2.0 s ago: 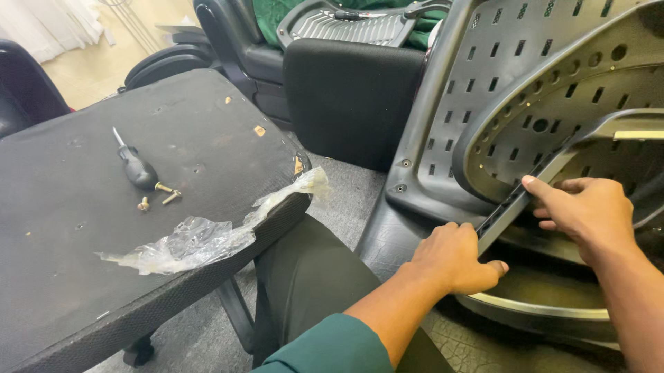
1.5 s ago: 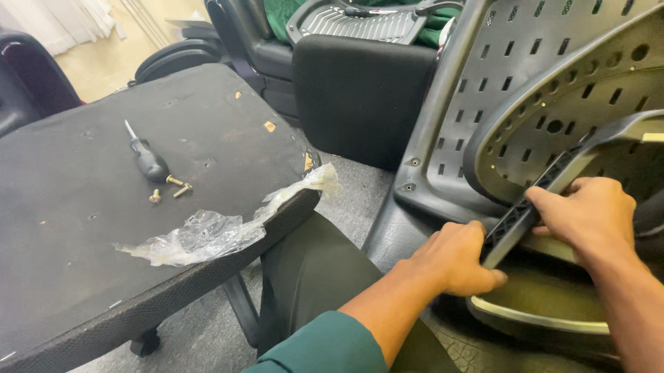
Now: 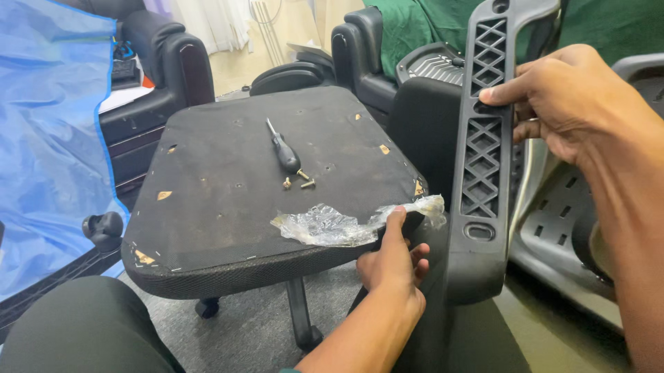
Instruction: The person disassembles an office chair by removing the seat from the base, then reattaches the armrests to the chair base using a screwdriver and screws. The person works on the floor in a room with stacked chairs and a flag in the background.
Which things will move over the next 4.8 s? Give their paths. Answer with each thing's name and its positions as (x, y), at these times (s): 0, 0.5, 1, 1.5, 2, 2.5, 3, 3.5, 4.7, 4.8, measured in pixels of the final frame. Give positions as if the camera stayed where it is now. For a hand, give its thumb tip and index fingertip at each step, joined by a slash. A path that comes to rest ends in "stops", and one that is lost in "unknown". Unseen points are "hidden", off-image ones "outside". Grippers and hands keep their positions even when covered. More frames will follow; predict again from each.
black plastic loop armrest: (486, 155) (430, 155) (349, 195) (322, 220) (318, 241) (322, 240) (305, 234) (284, 227) (287, 232) (287, 232)
black office chair seat: (278, 181) (262, 184) (242, 174) (239, 171) (233, 172) (246, 180) (237, 171) (224, 166) stops
left hand: (398, 209)/(404, 239) (338, 248)/(347, 274) (251, 260)/(248, 260) (236, 260)/(205, 279) (268, 287)/(195, 284) (250, 286)/(209, 276) (219, 276)/(192, 261) (190, 266)/(196, 258) (183, 253)/(162, 254) (183, 253)/(167, 254)
right hand: (488, 93)/(494, 95) (427, 98)/(425, 100) (353, 154)/(350, 158) (324, 184)/(331, 190) (342, 196)/(366, 210) (352, 172)/(347, 183) (337, 165)/(332, 165) (312, 159)/(308, 164) (326, 158)/(320, 174) (328, 155)/(320, 171)

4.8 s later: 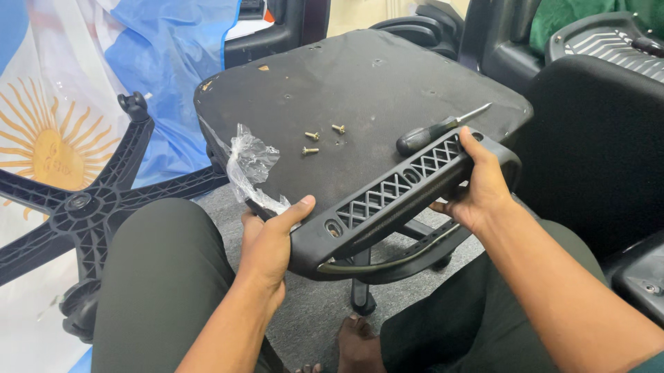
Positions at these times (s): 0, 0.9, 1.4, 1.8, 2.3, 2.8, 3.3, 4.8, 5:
black plastic loop armrest: (399, 202) (400, 206) (400, 204) (399, 202) (399, 207) (398, 206) (395, 209) (395, 218) (395, 218)
left hand: (306, 199)/(280, 196) (318, 215)/(279, 191) (318, 219)/(270, 192) (361, 236)/(342, 190) (359, 233)/(341, 199) (362, 233)/(343, 200) (359, 238)/(340, 206) (380, 143)/(386, 144) (383, 148)/(384, 168)
right hand: (462, 128)/(439, 145) (449, 131)/(432, 142) (448, 134)/(433, 141) (445, 142)/(428, 171) (473, 177)/(482, 143) (473, 177)/(479, 142) (418, 160)/(418, 140) (386, 122)/(383, 116) (367, 137)/(356, 126)

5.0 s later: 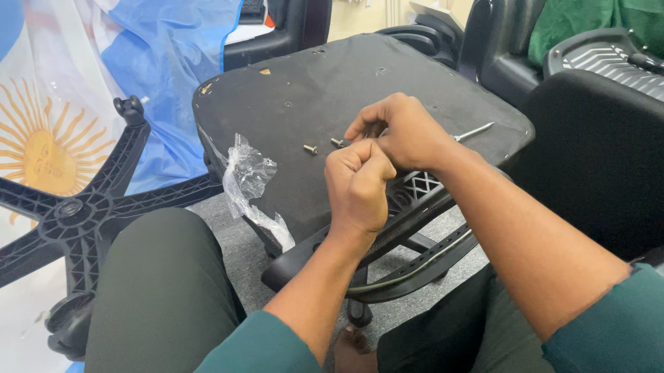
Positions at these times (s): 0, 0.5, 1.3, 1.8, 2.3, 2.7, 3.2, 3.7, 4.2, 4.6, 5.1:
brass-colored screw: hidden hidden hidden (465, 151) (405, 187) (400, 195) (390, 203) stops
left hand: (382, 160)/(383, 180) (368, 157)/(362, 182) (409, 166)/(402, 170) (417, 222)/(406, 172) (412, 226)/(404, 188) (411, 227)/(404, 193) (383, 246)/(391, 201) (385, 239)/(389, 193) stops
right hand: (366, 146)/(356, 135) (364, 169)/(347, 162) (383, 132)/(385, 126) (475, 152)/(471, 144) (415, 191)/(407, 181) (410, 202)/(401, 192) (399, 211)/(393, 204) (401, 210)/(394, 204) (404, 211)/(398, 204) (405, 209)/(398, 203) (398, 210)/(396, 202)

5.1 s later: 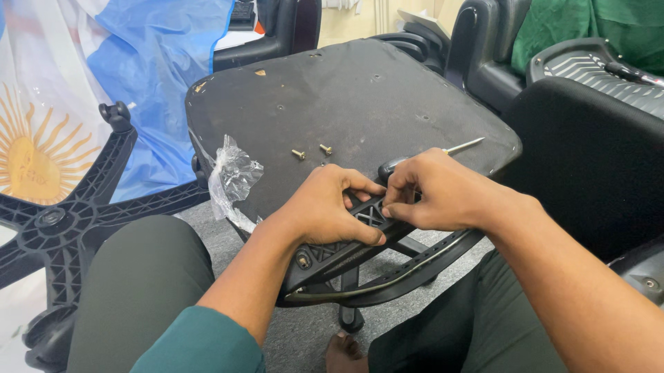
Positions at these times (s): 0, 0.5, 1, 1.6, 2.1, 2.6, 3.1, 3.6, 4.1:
black-handled screwdriver: (419, 160) (419, 160) (418, 153) (426, 111) (442, 107) (454, 104) (447, 114) (444, 119) (452, 128)
left hand: (377, 242)/(378, 195) (376, 241)/(379, 193) (375, 244)/(392, 204) (373, 239)/(382, 209) (392, 236)/(379, 208) (389, 255)/(381, 207) (390, 224)/(377, 208) (380, 216)/(380, 208) (377, 213)/(382, 209)
right hand: (392, 213)/(389, 206) (399, 193)/(395, 183) (407, 169)/(377, 137) (419, 90)/(438, 33) (440, 91)/(458, 30) (453, 77)/(482, 16) (438, 95)/(460, 37) (448, 107)/(449, 68) (486, 124)/(453, 87)

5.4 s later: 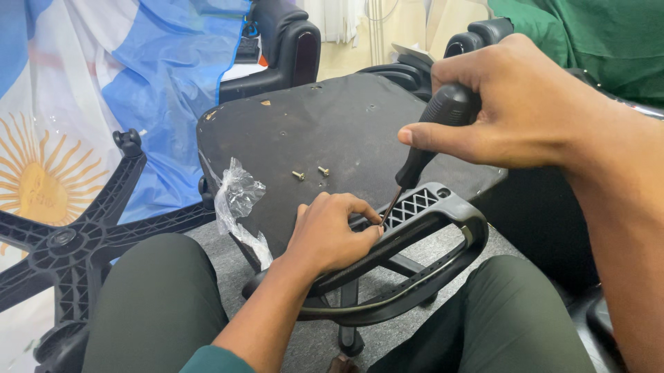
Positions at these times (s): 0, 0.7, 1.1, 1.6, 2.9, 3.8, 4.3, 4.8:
black-handled screwdriver: (423, 150) (418, 154) (423, 157) (419, 156) (415, 153) (409, 146) stops
left hand: (378, 233)/(377, 226) (376, 232)/(376, 226) (384, 250)/(372, 226) (380, 259)/(373, 227) (380, 256)/(374, 225) (384, 247)/(372, 225) (388, 238)/(374, 228) (384, 256)/(375, 220)
right hand: (416, 142)/(445, 116) (418, 146)/(420, 127) (416, 141)/(427, 119) (414, 131)/(427, 108) (405, 119)/(428, 105) (419, 129)/(408, 105) (416, 130)/(409, 120) (392, 120)/(408, 104)

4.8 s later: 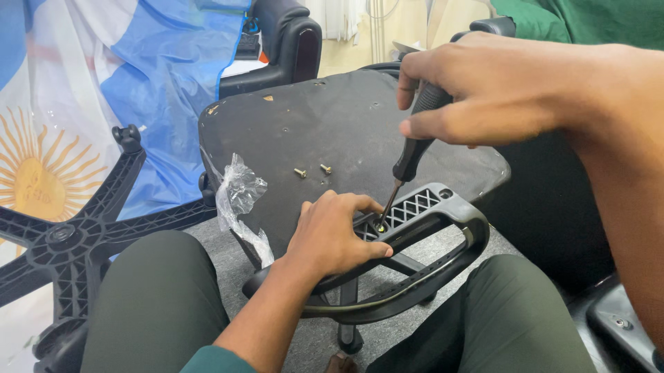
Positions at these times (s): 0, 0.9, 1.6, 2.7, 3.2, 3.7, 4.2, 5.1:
black-handled screwdriver: (414, 148) (421, 150) (426, 155) (425, 158) (426, 155) (419, 149) (419, 150) (413, 150)
left hand: (387, 256)/(378, 219) (388, 255)/(377, 225) (388, 262)/(370, 216) (386, 259)/(370, 217) (385, 257)/(369, 219) (385, 256)/(369, 223) (385, 256)/(368, 220) (383, 254)/(364, 215)
right hand: (399, 118)/(414, 102) (410, 133)/(426, 115) (438, 120)/(456, 112) (420, 126)/(453, 124) (416, 135)/(433, 121) (437, 136)/(427, 115) (432, 140)/(425, 122) (426, 134)/(423, 120)

